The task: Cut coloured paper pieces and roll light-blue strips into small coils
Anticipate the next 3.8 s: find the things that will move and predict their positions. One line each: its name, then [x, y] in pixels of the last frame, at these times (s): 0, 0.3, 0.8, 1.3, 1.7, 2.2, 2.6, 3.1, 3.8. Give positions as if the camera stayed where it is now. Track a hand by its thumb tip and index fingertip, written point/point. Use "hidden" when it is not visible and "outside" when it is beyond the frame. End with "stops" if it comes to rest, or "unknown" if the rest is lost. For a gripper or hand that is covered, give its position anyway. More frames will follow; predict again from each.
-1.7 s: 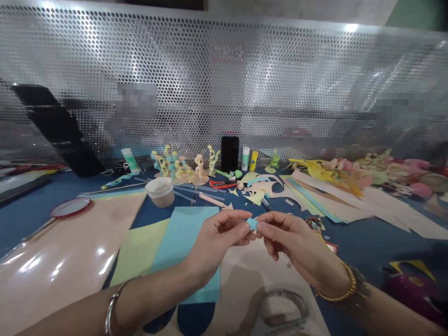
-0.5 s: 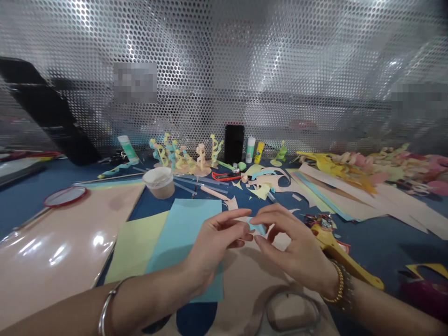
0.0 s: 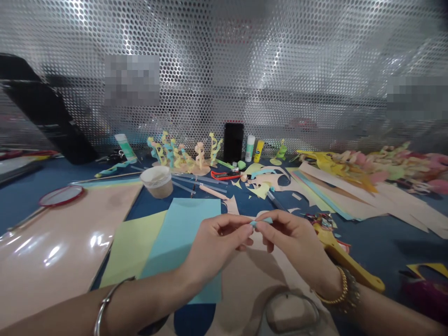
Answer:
right hand: [255, 223]/[254, 226] [258, 219]/[256, 234] [256, 220]/[255, 233] [256, 219]/[257, 231] [255, 219]/[258, 235] [255, 221]/[255, 237] [255, 221]/[255, 236] [253, 223]/[253, 232] [253, 227]/[252, 232]

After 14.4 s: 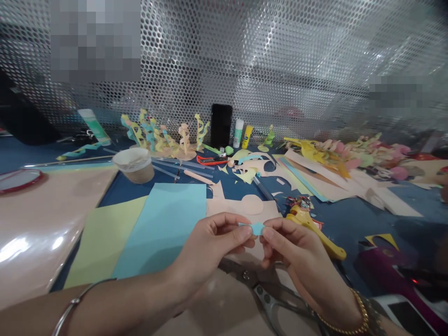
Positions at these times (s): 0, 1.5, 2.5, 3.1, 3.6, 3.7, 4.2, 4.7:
left hand: [256, 227]/[249, 228] [249, 226]/[247, 222] [255, 225]/[250, 241] [255, 227]/[251, 239] [252, 231]/[249, 235] [254, 229]/[251, 236] [254, 233]/[252, 234] [257, 237]/[253, 240]
right hand: [262, 229]/[261, 237] [257, 235]/[255, 238] [256, 233]/[257, 242] [256, 232]/[254, 245] [257, 231]/[258, 248] [257, 232]/[258, 248] [258, 230]/[258, 243] [258, 230]/[258, 244]

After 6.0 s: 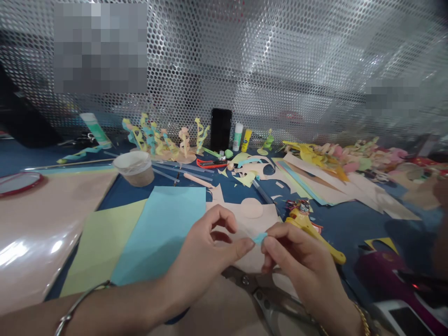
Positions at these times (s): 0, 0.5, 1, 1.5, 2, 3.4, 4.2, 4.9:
left hand: [251, 239]/[234, 234] [258, 252]/[252, 254] [257, 250]/[256, 262] [251, 234]/[255, 252] [253, 229]/[255, 258] [255, 241]/[255, 248] [257, 248]/[253, 251] [254, 234]/[252, 245]
right hand: [262, 240]/[263, 248] [262, 250]/[263, 257] [254, 246]/[259, 249] [257, 237]/[258, 246] [259, 248]/[256, 250] [253, 249]/[255, 254] [257, 243]/[258, 251] [260, 253]/[262, 259]

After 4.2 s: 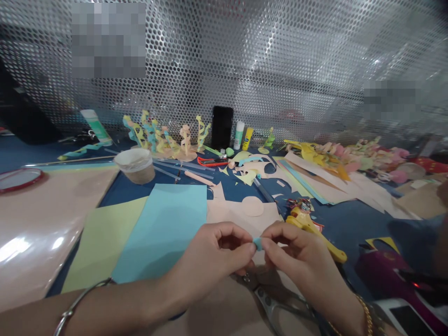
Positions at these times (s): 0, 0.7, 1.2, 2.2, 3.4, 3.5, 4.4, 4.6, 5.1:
light-blue paper strip: [258, 243] [254, 238] [258, 242] [255, 240] [230, 209] [232, 210] [237, 216] stops
metal scissors with grey handles: [257, 288] [257, 288] [257, 288] [257, 288] hidden hidden [278, 240] stops
left hand: [258, 246]/[255, 249] [255, 232]/[254, 243] [260, 240]/[258, 251] [259, 244]/[255, 249] [233, 206]/[231, 214] [235, 208]/[233, 216] [238, 216]/[238, 221] [238, 216]/[238, 221] [238, 215]/[236, 224]
right hand: [258, 241]/[259, 249] [262, 250]/[264, 257] [259, 240]/[264, 243] [255, 241]/[256, 245] unknown

